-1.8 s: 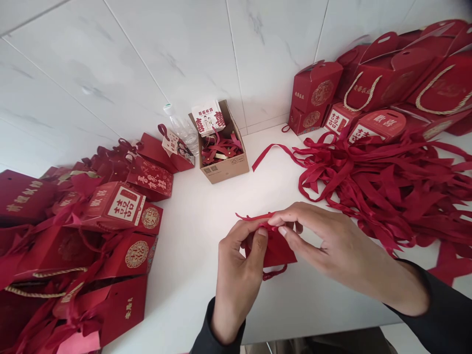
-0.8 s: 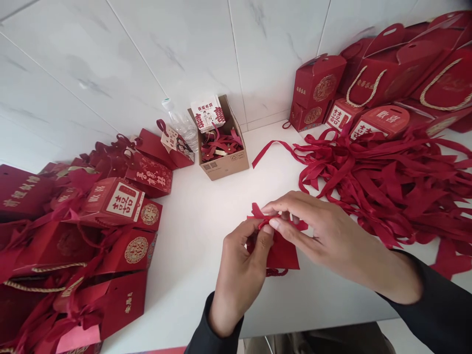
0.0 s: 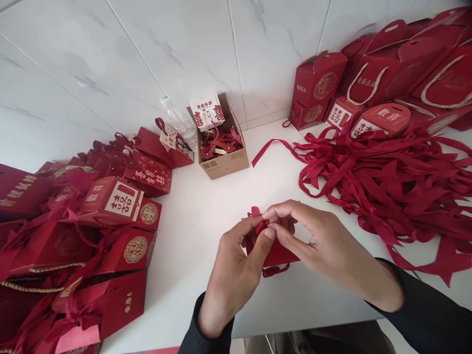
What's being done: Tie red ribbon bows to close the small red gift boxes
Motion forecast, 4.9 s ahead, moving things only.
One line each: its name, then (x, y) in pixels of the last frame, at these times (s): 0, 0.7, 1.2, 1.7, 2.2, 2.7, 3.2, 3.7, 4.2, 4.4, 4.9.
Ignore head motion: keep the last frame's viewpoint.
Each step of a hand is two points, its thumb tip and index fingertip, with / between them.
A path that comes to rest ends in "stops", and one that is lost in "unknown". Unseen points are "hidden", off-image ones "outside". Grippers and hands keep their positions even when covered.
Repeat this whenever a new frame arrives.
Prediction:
red satin ribbon: (263, 225) (269, 234) (265, 231) (269, 235) (273, 235) (272, 236) (273, 237) (270, 234) (269, 237) (268, 235) (272, 235)
left hand: (269, 224)/(277, 228) (264, 234)/(268, 228) (257, 235)/(267, 230) (257, 238)/(255, 228) (252, 242)/(258, 249) (256, 244)/(264, 245) (259, 247)/(262, 252) (256, 244)/(262, 246) (251, 247)/(259, 254) (252, 247)/(251, 224) (266, 266)/(282, 269)
right hand: (275, 224)/(267, 223) (278, 234)/(265, 218) (273, 234)/(258, 217) (272, 225)/(262, 215) (283, 219)/(273, 211) (280, 221)/(281, 227) (277, 216)/(287, 230) (278, 222)/(283, 228) (279, 217)/(282, 227) (281, 231)/(278, 213) (275, 212)/(268, 217)

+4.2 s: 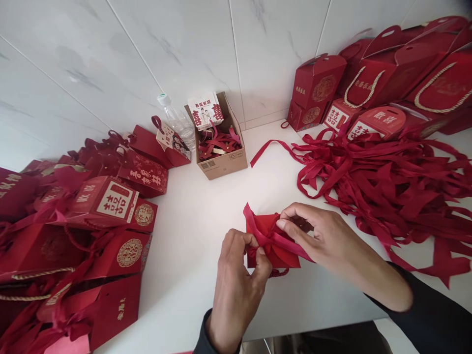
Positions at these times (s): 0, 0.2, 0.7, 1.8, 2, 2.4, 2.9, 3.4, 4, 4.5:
small red gift box with gold emblem: (274, 244) (273, 243) (275, 244) (273, 250) (271, 250) (271, 251) (273, 253) (271, 254) (266, 251) (265, 251)
red satin ribbon: (269, 239) (268, 237) (273, 237) (269, 243) (268, 243) (269, 244) (270, 246) (268, 244) (261, 245) (260, 242)
left hand: (251, 249)/(259, 257) (252, 249)/(252, 226) (266, 268)/(284, 272) (245, 254)/(257, 259) (251, 256)/(256, 240) (251, 251)/(257, 257) (257, 265)/(260, 245) (244, 248)/(253, 244) (245, 253)/(250, 249) (237, 250)/(247, 244)
right hand: (279, 219)/(282, 229) (281, 233)/(278, 214) (275, 213)/(268, 218) (280, 228)/(279, 232) (281, 229)/(281, 232) (283, 229)/(283, 236) (284, 229)/(284, 237) (283, 235)/(283, 244) (281, 234)/(286, 242) (282, 231)/(284, 239)

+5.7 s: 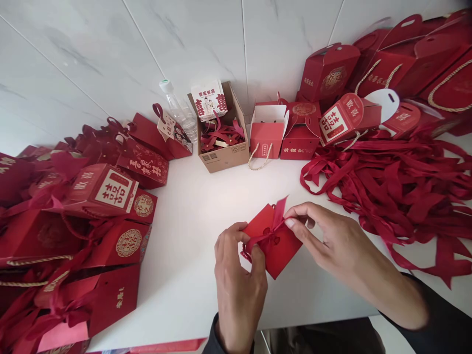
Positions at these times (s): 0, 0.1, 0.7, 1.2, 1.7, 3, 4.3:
small red gift box with gold emblem: (273, 241) (273, 241) (272, 242) (272, 242) (273, 245) (270, 251) (263, 261)
red satin ribbon: (270, 232) (271, 232) (272, 232) (271, 233) (272, 236) (270, 245) (264, 251)
left hand: (246, 245)/(252, 243) (244, 245)/(248, 242) (249, 239)/(247, 231) (251, 246)/(253, 241) (267, 261)/(244, 226) (281, 282)/(288, 290) (247, 276)/(251, 275)
right hand: (290, 218)/(288, 222) (291, 216)/(290, 222) (286, 221)/(285, 220) (289, 225)/(284, 223) (284, 215)/(283, 214) (252, 217)/(253, 222) (259, 218)/(261, 215)

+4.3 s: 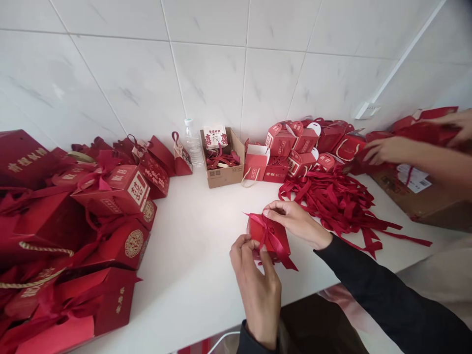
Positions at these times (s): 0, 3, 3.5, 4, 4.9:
small red gift box with gold emblem: (267, 239) outside hidden hidden hidden
pile of red ribbons: (330, 200) (330, 200) (330, 200) (330, 200) (312, 191)

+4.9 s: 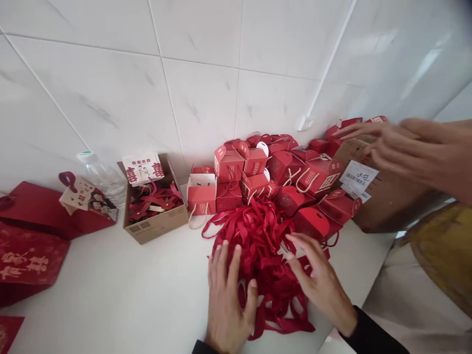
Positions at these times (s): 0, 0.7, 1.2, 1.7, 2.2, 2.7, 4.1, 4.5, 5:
small red gift box with cord handles: (313, 223) (310, 228) (242, 256) (179, 305) (170, 327) (149, 344) outside outside outside
red satin ribbon: hidden hidden hidden hidden (245, 221) outside (195, 335) (195, 336) (185, 346)
pile of red ribbons: (262, 261) (258, 246) (272, 238) (256, 254) stops
left hand: (247, 279)/(242, 247) (268, 287)/(279, 250) (281, 312)/(285, 280) unknown
right hand: (292, 252)/(288, 234) (316, 232)/(317, 223) (259, 266)/(255, 244) (194, 320)/(189, 298) (246, 223)/(248, 224) outside (196, 321)/(214, 341) (198, 324)/(215, 336) (190, 331)/(206, 345)

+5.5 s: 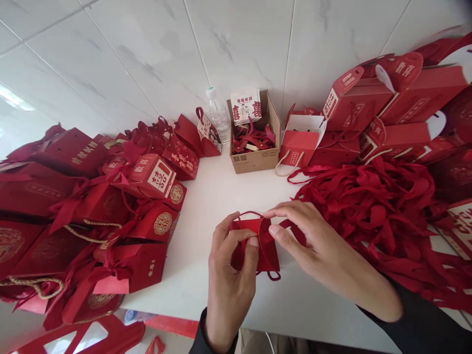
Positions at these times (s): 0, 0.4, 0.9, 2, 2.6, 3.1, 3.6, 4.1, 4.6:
red satin ribbon: (265, 232) (251, 237) (239, 240) (233, 245) (259, 242) (255, 243) (268, 238) (275, 232) (271, 199)
left hand: (249, 239)/(259, 238) (244, 246)/(233, 225) (229, 246)/(224, 233) (159, 255)/(156, 260) (232, 242)/(238, 234) (219, 239)/(216, 242) (214, 245)/(211, 244) (213, 236)/(213, 228) (244, 214)/(248, 217)
right hand: (270, 229)/(265, 226) (253, 231)/(255, 243) (241, 234)/(241, 246) (294, 244)/(295, 249) (294, 223)/(295, 237) (289, 226)/(298, 246) (289, 221)/(299, 234) (288, 217)/(282, 217) (271, 210)/(265, 208)

